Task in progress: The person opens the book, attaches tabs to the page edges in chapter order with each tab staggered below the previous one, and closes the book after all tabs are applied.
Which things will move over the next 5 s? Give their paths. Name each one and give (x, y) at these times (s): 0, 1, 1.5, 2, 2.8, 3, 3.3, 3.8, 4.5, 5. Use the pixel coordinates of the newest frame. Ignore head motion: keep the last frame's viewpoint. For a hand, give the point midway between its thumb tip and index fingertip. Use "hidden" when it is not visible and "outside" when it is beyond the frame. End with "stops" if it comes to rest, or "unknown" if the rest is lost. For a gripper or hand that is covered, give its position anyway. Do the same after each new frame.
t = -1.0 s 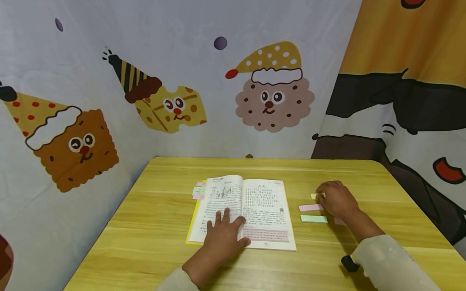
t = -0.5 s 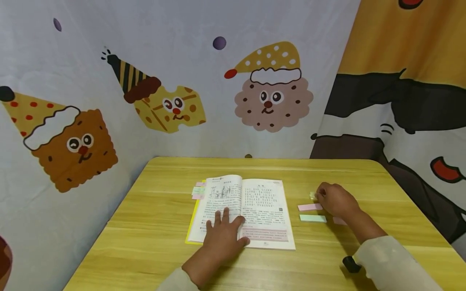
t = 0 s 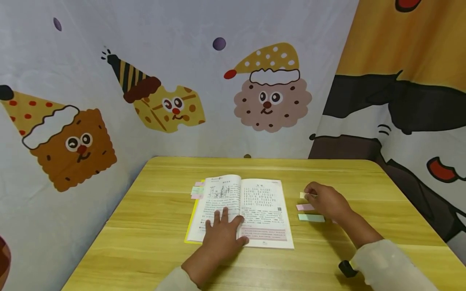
yellow sticky tab with writing: (307, 196) (290, 203) (287, 206) stops
right hand: (307, 196) (289, 204) (284, 207) (282, 208) (280, 209) (279, 212) (280, 223) (286, 247) (287, 254) (285, 254)

